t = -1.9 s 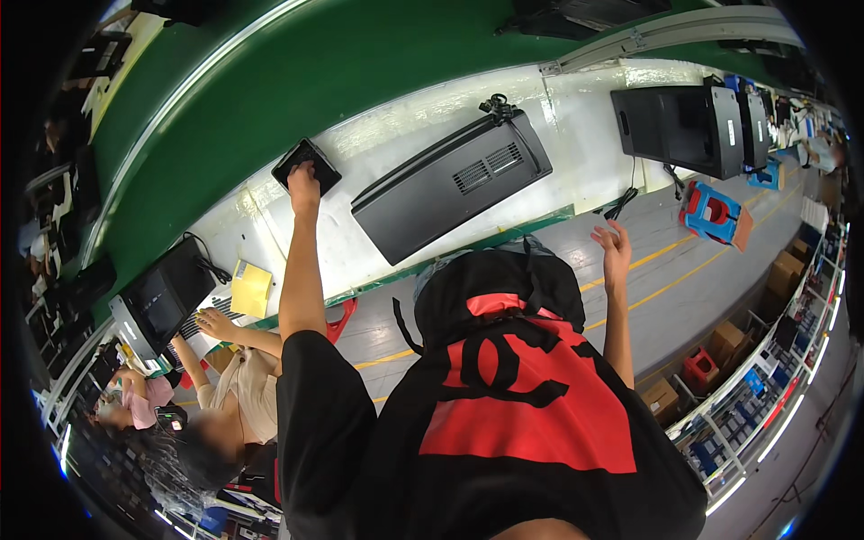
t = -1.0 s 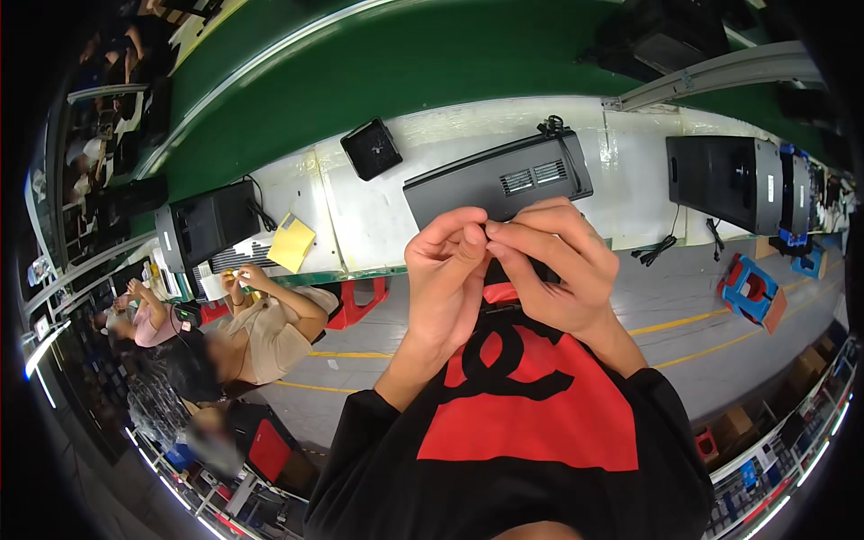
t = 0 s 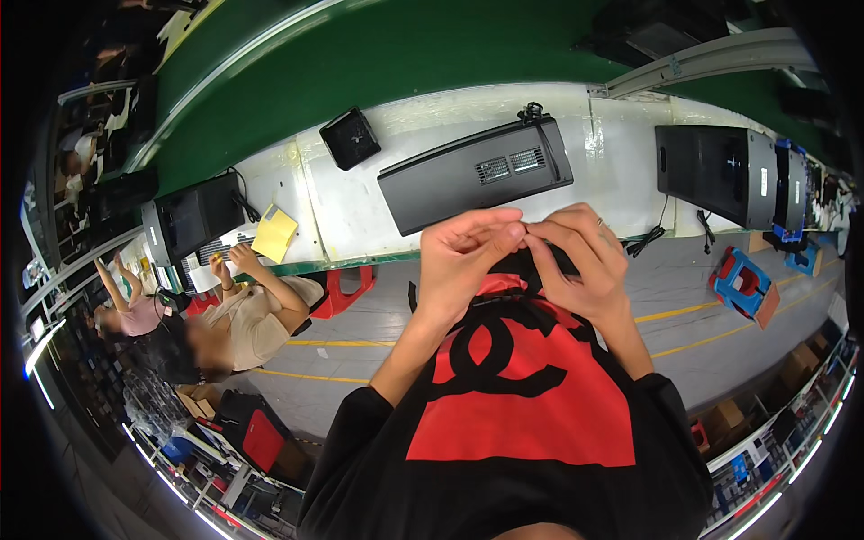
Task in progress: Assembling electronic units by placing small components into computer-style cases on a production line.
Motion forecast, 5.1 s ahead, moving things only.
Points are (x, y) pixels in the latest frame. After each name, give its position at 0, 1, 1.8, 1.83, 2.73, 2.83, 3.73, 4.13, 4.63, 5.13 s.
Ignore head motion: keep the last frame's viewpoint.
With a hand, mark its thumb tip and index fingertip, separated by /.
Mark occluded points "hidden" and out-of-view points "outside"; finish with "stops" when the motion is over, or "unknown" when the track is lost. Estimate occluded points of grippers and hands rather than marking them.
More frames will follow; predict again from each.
left hand: (516, 232)/(518, 212) (466, 202)/(460, 197) (464, 203)/(458, 198) (464, 203)/(459, 198) (473, 204)/(476, 191) (476, 212)/(482, 194) (497, 236)/(506, 219) (515, 237)/(521, 223) (467, 208)/(463, 203) (467, 205)/(461, 201)
right hand: (542, 234)/(543, 229) (574, 180)/(574, 179) (574, 180)/(575, 179) (573, 180)/(575, 180) (575, 175)/(584, 167) (582, 165)/(591, 162) (524, 238)/(529, 234) (540, 243)/(538, 236) (556, 184)/(560, 181) (558, 172)/(546, 165)

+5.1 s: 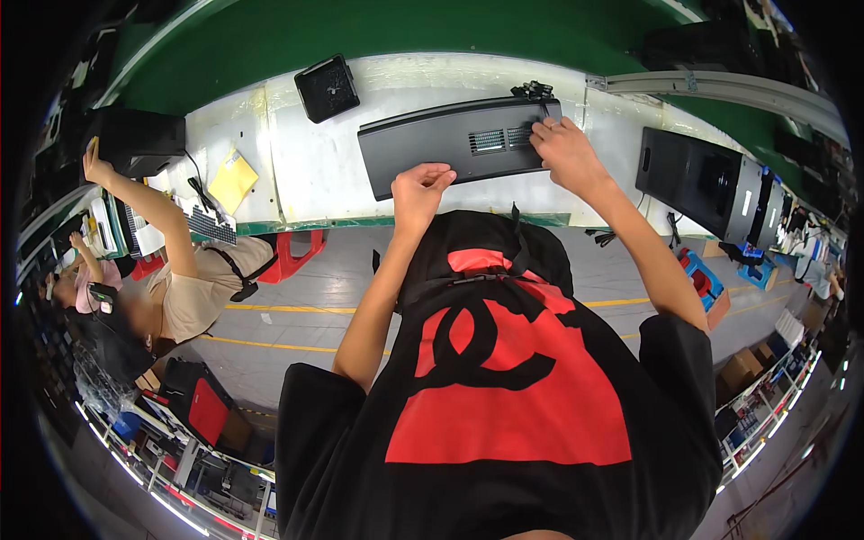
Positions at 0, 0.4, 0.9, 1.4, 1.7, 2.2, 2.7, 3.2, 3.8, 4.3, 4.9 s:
black computer-style case with power cord: (459, 143) (459, 143) (459, 143) (459, 143) (459, 143) (459, 143) (459, 143) (464, 142) (455, 134) (488, 149) (495, 142)
left hand: (453, 174)/(446, 168) (449, 168)/(450, 166) (462, 246)/(476, 222) (467, 238)/(473, 236) (427, 197)/(446, 203) (391, 201)/(408, 205) (365, 209)/(382, 209) (366, 158)/(375, 148) (351, 172)/(358, 167) (383, 153)/(374, 138) (335, 92)/(328, 85)
right hand: (553, 155)/(543, 146) (549, 152)/(540, 147) (539, 158)/(532, 147) (488, 245)/(481, 239) (487, 189)/(489, 187) (480, 173)/(481, 172) (484, 171)/(483, 164) (484, 162)/(486, 146) (549, 147)/(535, 145) (568, 153)/(566, 147) (601, 214)/(600, 204)

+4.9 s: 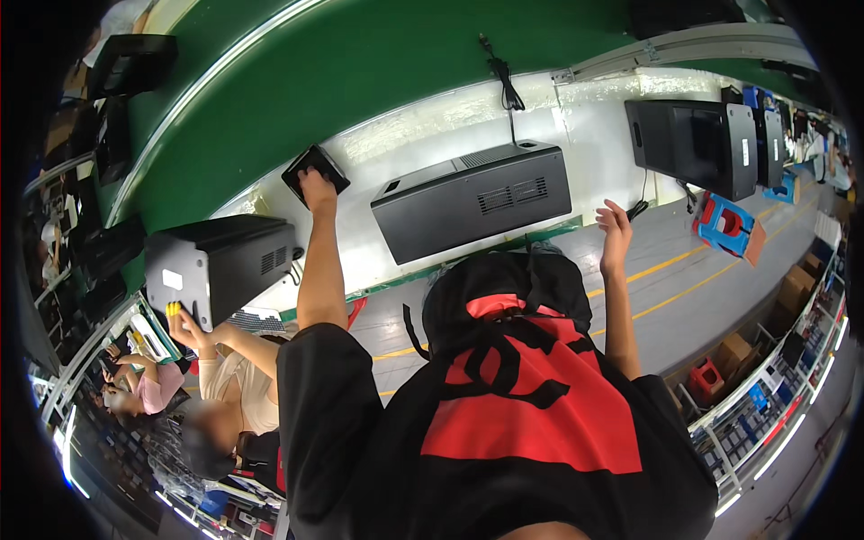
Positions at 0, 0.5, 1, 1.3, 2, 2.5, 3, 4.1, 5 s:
bunch of tiny black components: hidden hidden hidden (517, 249) (550, 237) hidden hidden (493, 270) hidden
left hand: (323, 174)/(314, 169) (322, 176)/(322, 168) (393, 178)/(394, 164) (501, 251)/(501, 229) (541, 244)/(535, 219) (505, 214)/(503, 203) (479, 206)/(475, 200) (478, 260)/(494, 245) unknown
right hand: (606, 211)/(604, 199) (606, 232)/(606, 223) (598, 219)/(596, 206) (537, 257)/(538, 241) (567, 239)/(571, 237) (564, 194)/(566, 189) (558, 156)/(560, 155) (513, 281)/(514, 271) (474, 182)/(474, 179)

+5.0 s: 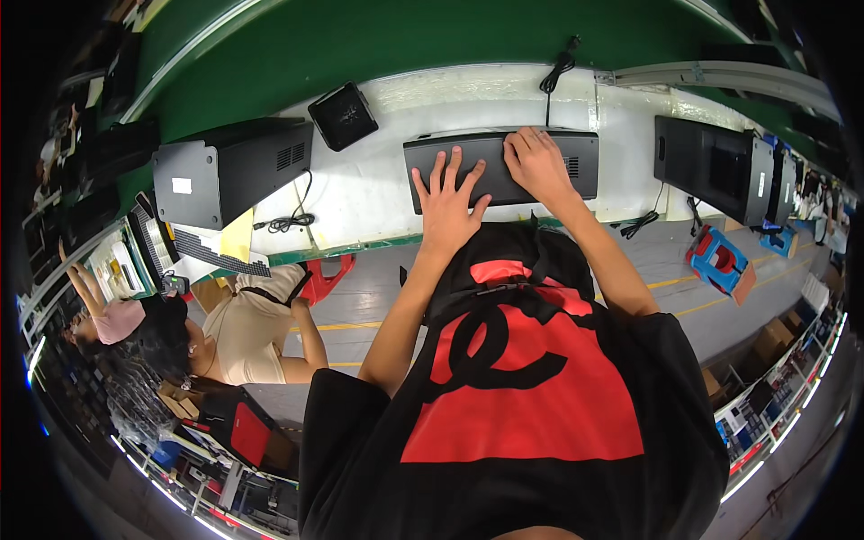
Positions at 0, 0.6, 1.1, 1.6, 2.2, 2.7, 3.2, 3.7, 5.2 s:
black computer-style case with power cord: (499, 167) (499, 167) (496, 167) (541, 118) (580, 1) outside outside (714, 110) (714, 110)
black computer-style case with power cord: (231, 171) (231, 171) (231, 171) (231, 171) (231, 171) (231, 164) (205, 157) (54, 290) (480, 173)
right hand: (511, 148)/(513, 145) (506, 136)/(508, 125) (565, 110)/(555, 126) (631, 70)/(615, 58) outside outside (655, 16)/(653, 11) (429, 172)/(405, 226) (522, 107)/(534, 79)

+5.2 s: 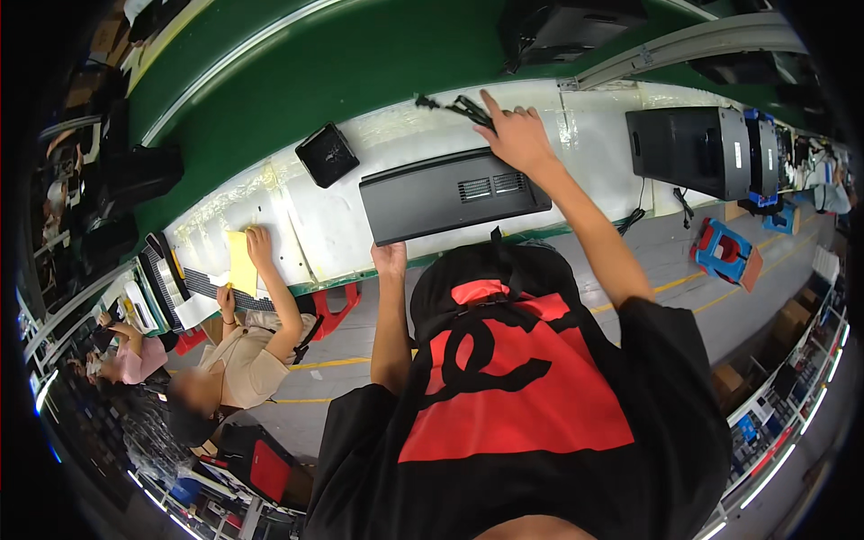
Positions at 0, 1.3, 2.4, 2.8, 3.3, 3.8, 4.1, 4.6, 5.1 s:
bunch of tiny black components: hidden hidden hidden (399, 191) (498, 248) hidden hidden hidden (486, 247)
left hand: (374, 231)/(375, 221) (337, 162)/(335, 158) (319, 150)/(315, 142) (392, 190)/(397, 176) (484, 251)/(483, 230) (449, 212)/(444, 207) (451, 212)/(445, 207) (452, 211)/(448, 205) (469, 238)/(480, 229)
right hand: (485, 126)/(493, 98) (594, 306)/(597, 301) (609, 261)/(611, 254) (499, 234)/(501, 214) (515, 258)/(520, 251) (555, 217)/(559, 215) (549, 212)/(551, 210) (553, 202)/(556, 190) (509, 258)/(509, 249)

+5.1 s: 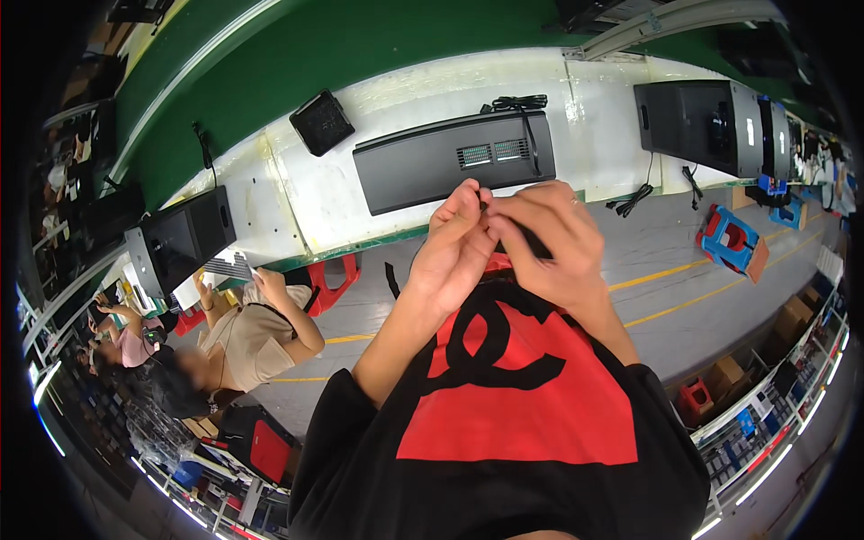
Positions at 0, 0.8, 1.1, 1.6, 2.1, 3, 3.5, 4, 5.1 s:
bunch of tiny black components: (482, 202) (501, 204) hidden hidden hidden hidden (454, 233) (437, 225) hidden
left hand: (464, 193)/(476, 185) (492, 206)/(493, 196) (458, 206)/(455, 201) (455, 201)/(452, 197) (454, 200)/(453, 195) (439, 196)/(452, 190) (439, 234)/(458, 226) (421, 224)/(446, 225) (396, 226)/(412, 232)
right hand: (508, 215)/(508, 202) (514, 214)/(514, 209) (539, 193)/(541, 191) (542, 182)/(540, 175) (538, 192)/(539, 178) (538, 190)/(538, 177) (537, 186)/(538, 179) (457, 231)/(450, 222) (475, 188)/(472, 180)

